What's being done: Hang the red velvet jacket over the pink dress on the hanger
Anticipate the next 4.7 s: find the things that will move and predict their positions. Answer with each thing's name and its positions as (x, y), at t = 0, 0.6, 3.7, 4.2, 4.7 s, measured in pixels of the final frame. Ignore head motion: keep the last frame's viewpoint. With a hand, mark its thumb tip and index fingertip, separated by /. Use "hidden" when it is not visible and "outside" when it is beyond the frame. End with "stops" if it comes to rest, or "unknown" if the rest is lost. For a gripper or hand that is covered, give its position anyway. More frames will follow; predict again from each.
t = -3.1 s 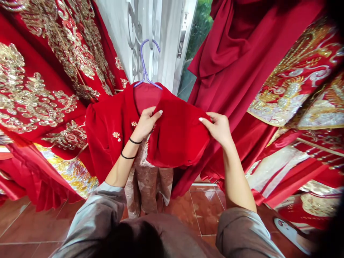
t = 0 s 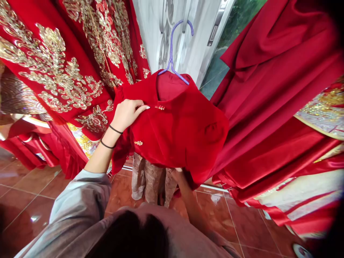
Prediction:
pink embroidered dress: (153, 181) (153, 181) (172, 145) (175, 144) (183, 132)
left hand: (148, 105)/(143, 109) (138, 104)/(135, 103) (140, 134)/(136, 130) (142, 132)/(140, 129) (116, 105)/(112, 95)

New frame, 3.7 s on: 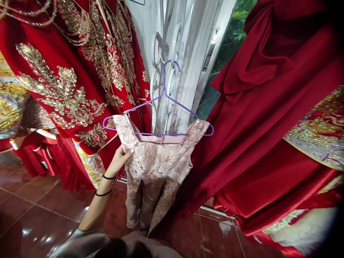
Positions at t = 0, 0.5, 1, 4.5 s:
left hand: (134, 150)/(132, 144) (137, 146)/(136, 143) (114, 123)/(111, 115) (104, 146)/(98, 138)

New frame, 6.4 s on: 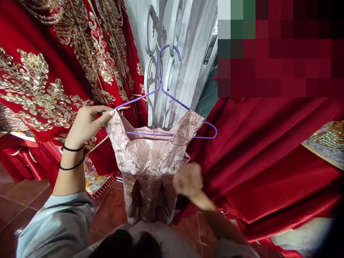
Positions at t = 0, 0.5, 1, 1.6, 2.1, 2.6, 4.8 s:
red velvet jacket: hidden hidden (152, 211) (166, 169) (126, 166) (110, 178) (88, 154)
pink embroidered dress: (150, 163) (148, 161) (143, 165) (115, 193) stops
left hand: (113, 113)/(115, 114) (113, 115)/(116, 113) (103, 119)/(101, 108) (143, 164)/(146, 162) unknown

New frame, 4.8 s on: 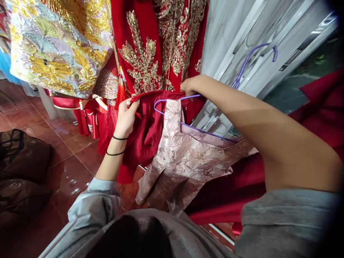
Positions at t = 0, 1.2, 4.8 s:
red velvet jacket: (144, 129) (172, 132) (194, 130)
left hand: (142, 100)/(140, 104) (162, 124)/(161, 117) (242, 140)/(242, 140)
right hand: (182, 96)/(184, 96) (201, 91)/(189, 92) (241, 167)/(244, 165)

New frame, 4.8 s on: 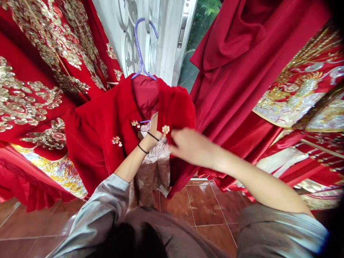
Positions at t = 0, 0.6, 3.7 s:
red velvet jacket: (132, 125) (143, 128) (128, 131)
left hand: (172, 116)/(173, 116) (96, 106)/(97, 103) (118, 123)/(88, 106)
right hand: (176, 141)/(177, 137) (173, 103)/(170, 90) (160, 109)/(188, 87)

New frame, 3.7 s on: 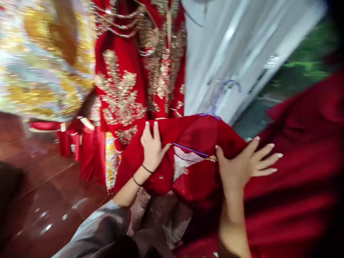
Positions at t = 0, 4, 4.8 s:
pink embroidered dress: (161, 211) (161, 211) (188, 221)

